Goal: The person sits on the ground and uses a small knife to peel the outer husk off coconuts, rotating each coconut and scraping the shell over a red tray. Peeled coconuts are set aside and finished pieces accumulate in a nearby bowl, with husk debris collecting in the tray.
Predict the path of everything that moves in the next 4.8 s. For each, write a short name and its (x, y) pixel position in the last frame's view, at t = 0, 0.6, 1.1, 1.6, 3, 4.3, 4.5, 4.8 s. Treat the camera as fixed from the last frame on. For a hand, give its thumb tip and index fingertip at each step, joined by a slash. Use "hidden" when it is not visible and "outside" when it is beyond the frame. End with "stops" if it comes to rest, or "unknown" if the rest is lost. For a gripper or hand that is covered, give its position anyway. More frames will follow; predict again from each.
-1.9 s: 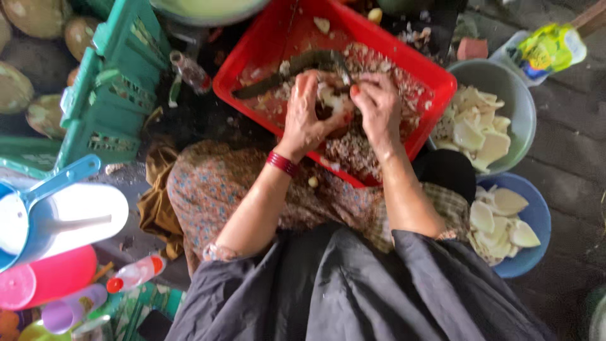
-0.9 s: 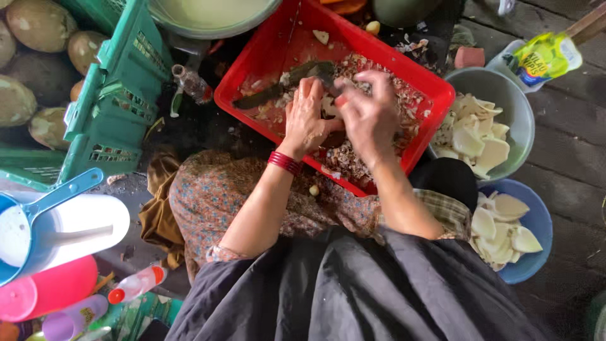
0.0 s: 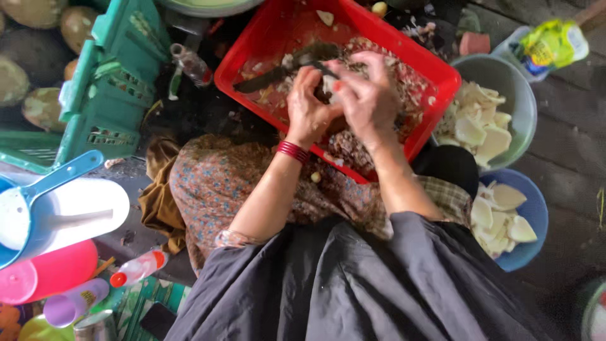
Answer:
small metal peeling knife: (328, 71) (338, 56) (359, 35) (314, 80) (324, 77) (343, 51) (351, 50) (330, 73)
right hand: (338, 86)/(337, 71) (337, 73)/(337, 65) (353, 68)/(355, 41) (334, 83)/(330, 66) (343, 88)/(347, 76) (350, 72)/(354, 65) (361, 70)/(356, 59) (346, 82)/(346, 68)

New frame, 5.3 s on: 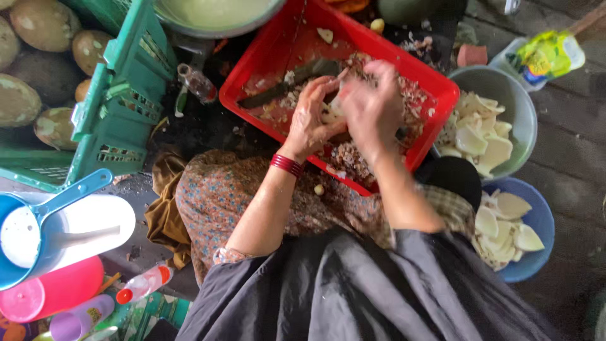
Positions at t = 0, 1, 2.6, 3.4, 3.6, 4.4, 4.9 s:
dark brown coconut with exposed white flesh: (333, 108) (329, 117) (329, 117) (319, 96) (252, 12) outside outside
small metal peeling knife: (343, 78) (388, 88) (399, 96) (371, 85) (379, 94) hidden hidden
left hand: (345, 124)/(338, 82) (237, 19)/(229, 7) unknown
right hand: (346, 88)/(349, 79) (390, 100)/(387, 93) (391, 108)/(390, 99) (373, 106)/(366, 95) (379, 107)/(373, 99) (251, 3)/(250, 5) outside

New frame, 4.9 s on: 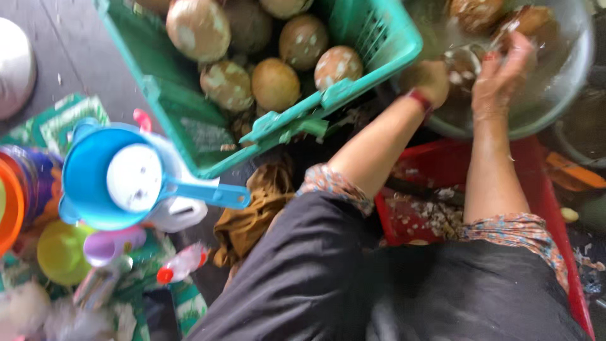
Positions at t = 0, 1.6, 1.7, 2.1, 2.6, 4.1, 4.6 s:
dark brown coconut with exposed white flesh: (461, 70) hidden hidden (531, 57) stops
tan oval coconut: hidden (480, 52) (465, 63) (454, 69) hidden (461, 86) (469, 93)
small yellow-orange coconut: (276, 84) (276, 84) (276, 84) (285, 85) (373, 16) (505, 103) (454, 91)
left hand: (469, 63)/(466, 62) (417, 51)/outside unknown
right hand: (488, 49)/(499, 37) (504, 47)/(518, 19) (468, 58)/(491, 24) (436, 88)/(458, 50) (435, 75)/(475, 21) (487, 96)/(522, 63) (459, 112)/(468, 86)

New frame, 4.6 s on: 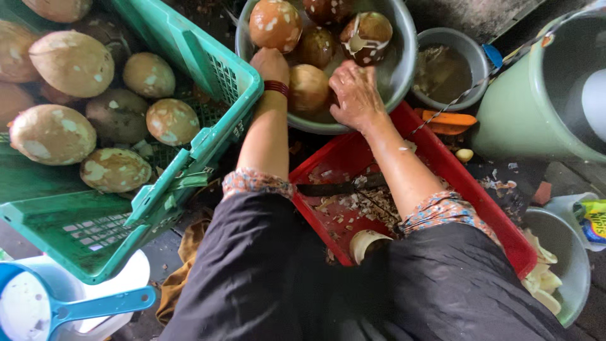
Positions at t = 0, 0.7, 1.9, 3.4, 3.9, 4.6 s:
large dark-bladed knife: hidden hidden hidden (438, 223) (442, 249) (460, 271)
tan oval coconut: (322, 85) (334, 88) (395, 260) (389, 263) (389, 263) hidden
small yellow-orange coconut: (307, 89) (372, 89) hidden hidden hidden hidden
left hand: (283, 48)/(280, 52) (343, 99)/(323, 54) (390, 229)/(384, 204) (335, 182)/(337, 169) (419, 208)/(415, 183) (464, 276)/(470, 263)
right hand: (339, 100)/(335, 77) (350, 107)/(352, 72) (437, 234)/(432, 224) (450, 258)/(450, 254) (447, 287)/(446, 232) (438, 267)/(456, 243)

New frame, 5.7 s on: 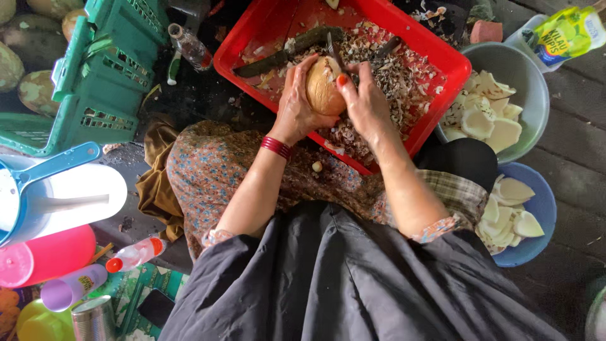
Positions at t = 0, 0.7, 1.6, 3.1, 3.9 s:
large dark-bladed knife: (345, 76) (351, 78) (350, 80) (340, 96) (335, 86)
tan oval coconut: (325, 86) (327, 85) (327, 82) (326, 71) (330, 77)
left hand: (337, 120)/(314, 54) (332, 117)/(318, 52) (333, 116)/(320, 51) (341, 106)/(317, 46) (342, 108)/(320, 52)
right hand: (341, 79)/(350, 70) (345, 68)/(352, 67) (346, 72)/(353, 60) (329, 94)/(354, 56) (330, 82)/(351, 63)

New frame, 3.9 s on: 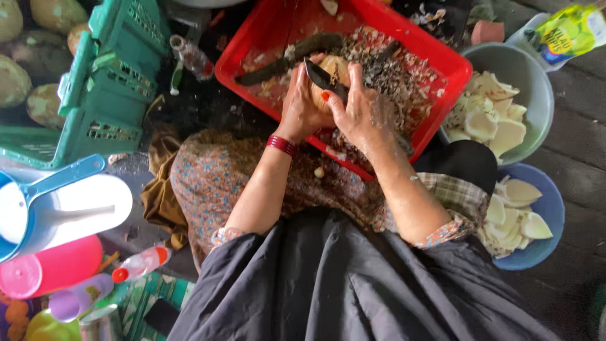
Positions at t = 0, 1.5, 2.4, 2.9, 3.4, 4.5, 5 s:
large dark-bladed knife: (336, 90) (345, 71) (331, 62) (341, 87) (372, 126) (365, 137) (334, 102)
tan oval coconut: (330, 81) (330, 86) (327, 69) (330, 76) (330, 83) (334, 82) (329, 79)
left hand: (344, 112)/(320, 57) (346, 112)/(323, 57) (340, 77)/(310, 49) (344, 105)/(314, 47) (346, 107)/(319, 56) (335, 98)/(319, 50) (344, 108)/(317, 55)
right hand: (330, 87)/(352, 67) (340, 80)/(355, 71) (331, 65)/(348, 54) (331, 91)/(355, 44) (357, 69)/(349, 68) (355, 79)/(348, 88) (327, 102)/(359, 66)

